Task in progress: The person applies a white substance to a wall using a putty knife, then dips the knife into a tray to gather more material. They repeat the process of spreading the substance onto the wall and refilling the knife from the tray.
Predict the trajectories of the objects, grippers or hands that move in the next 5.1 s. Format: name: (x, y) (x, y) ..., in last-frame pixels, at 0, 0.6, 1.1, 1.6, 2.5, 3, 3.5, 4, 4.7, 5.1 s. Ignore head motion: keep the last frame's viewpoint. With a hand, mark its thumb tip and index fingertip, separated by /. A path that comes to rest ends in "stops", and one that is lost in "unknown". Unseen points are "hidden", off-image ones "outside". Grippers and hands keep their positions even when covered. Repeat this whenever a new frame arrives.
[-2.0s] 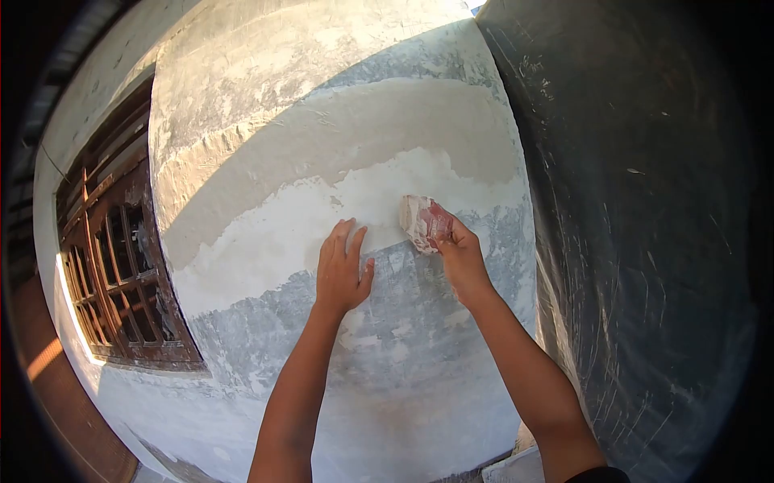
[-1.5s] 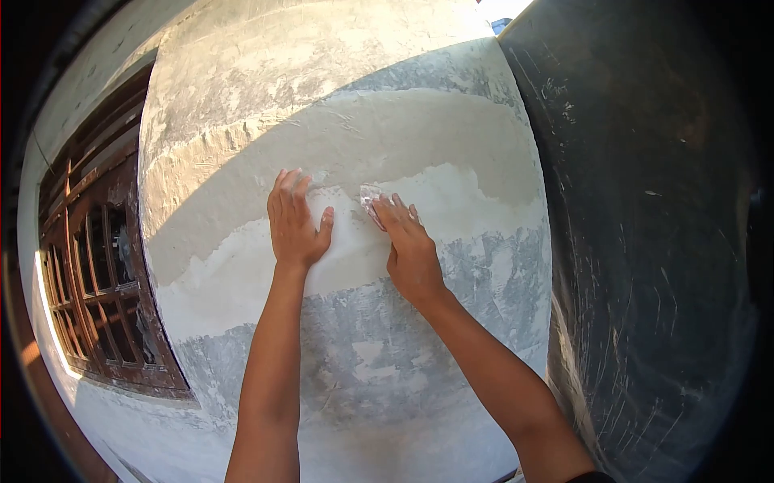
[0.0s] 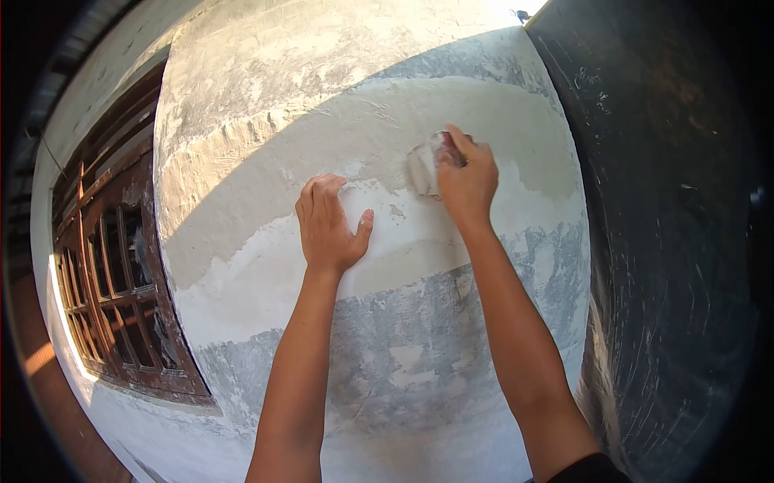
red plaster-covered putty knife: (432, 164) (447, 158) (414, 168) (423, 153) (446, 163) (444, 168) (491, 165) (517, 248) (564, 386) (559, 449)
left hand: (365, 213)/(344, 179) (364, 211)/(343, 179) (366, 211)/(341, 179) (366, 211)/(343, 179) (367, 210)/(343, 180) (366, 212)/(344, 181) (365, 213)/(345, 183) (450, 276)/(443, 249) (544, 407)/(539, 394) (541, 459)/(539, 449)
right hand: (445, 156)/(448, 131) (453, 153)/(456, 128) (423, 163)/(421, 138) (434, 148)/(436, 121) (458, 159)/(466, 133) (444, 166)/(450, 139) (499, 164)/(512, 138) (527, 245)/(534, 215) (570, 384)/(574, 363) (565, 446)/(567, 431)

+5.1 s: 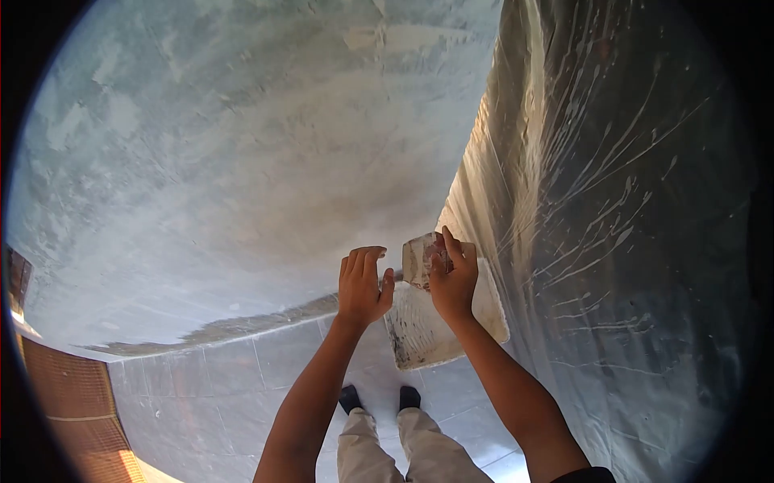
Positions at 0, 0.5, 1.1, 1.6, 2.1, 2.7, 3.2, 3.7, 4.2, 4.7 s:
red plaster-covered putty knife: (424, 260) (428, 327) (443, 324) (444, 316) (438, 312) (433, 320) (423, 292) (417, 289) (409, 319) (429, 304)
left hand: (387, 272)/(383, 250) (382, 330)/(369, 312) (393, 327)/(384, 330) (395, 337)/(388, 337) (397, 336)/(395, 335) (394, 337)/(393, 337) (393, 328)/(391, 330) stops
right hand: (436, 258)/(444, 229) (436, 327)/(440, 306) (450, 323)/(453, 305) (448, 319)/(449, 304) (443, 314)/(442, 301) (439, 322)/(439, 307) (431, 293)/(427, 279) (424, 290)/(418, 278) (419, 316)/(411, 304) (439, 306)/(434, 291)

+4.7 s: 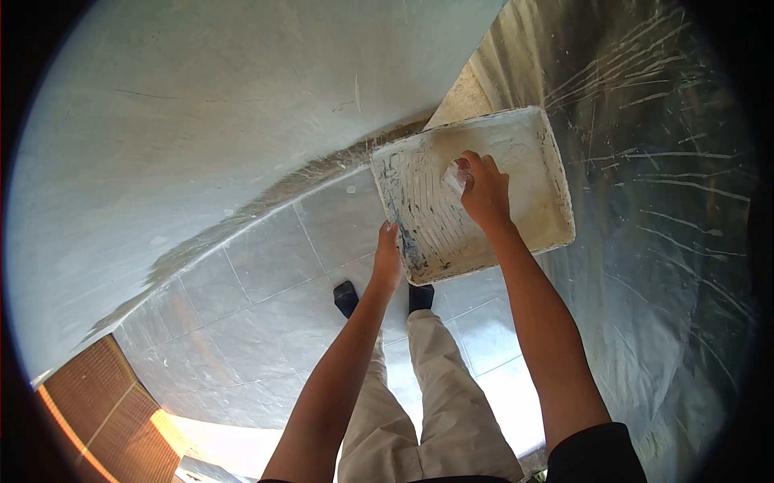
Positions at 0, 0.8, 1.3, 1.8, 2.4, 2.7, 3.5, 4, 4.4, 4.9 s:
red plaster-covered putty knife: (457, 176) (442, 207) (419, 212) (460, 185) hidden hidden hidden hidden hidden hidden
left hand: (394, 223)/(398, 218) (394, 222)/(397, 219) (383, 226)/(383, 220) (350, 199)/(350, 180) unknown
right hand: (472, 180)/(466, 155) (450, 211)/(451, 184) (432, 216)/(437, 190) (473, 187)/(487, 150) unknown

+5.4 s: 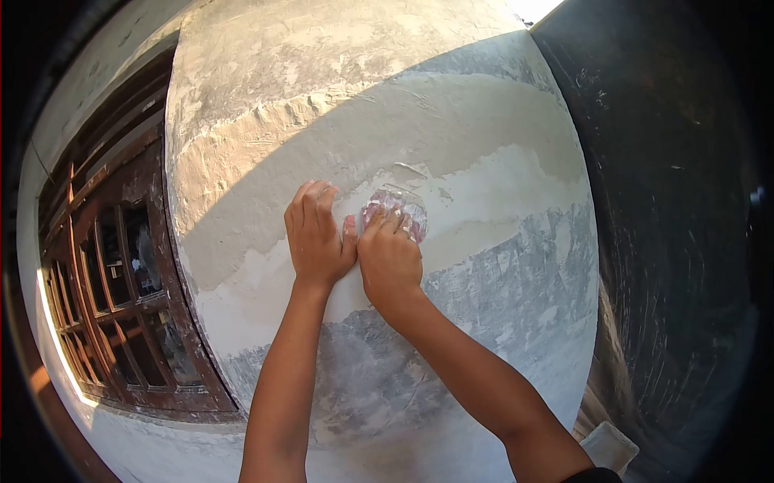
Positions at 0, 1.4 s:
red plaster-covered putty knife: (394, 211) (427, 168)
left hand: (349, 218)/(335, 186) (368, 218)/(362, 189)
right hand: (373, 237)/(386, 207) (438, 156)/(431, 137)

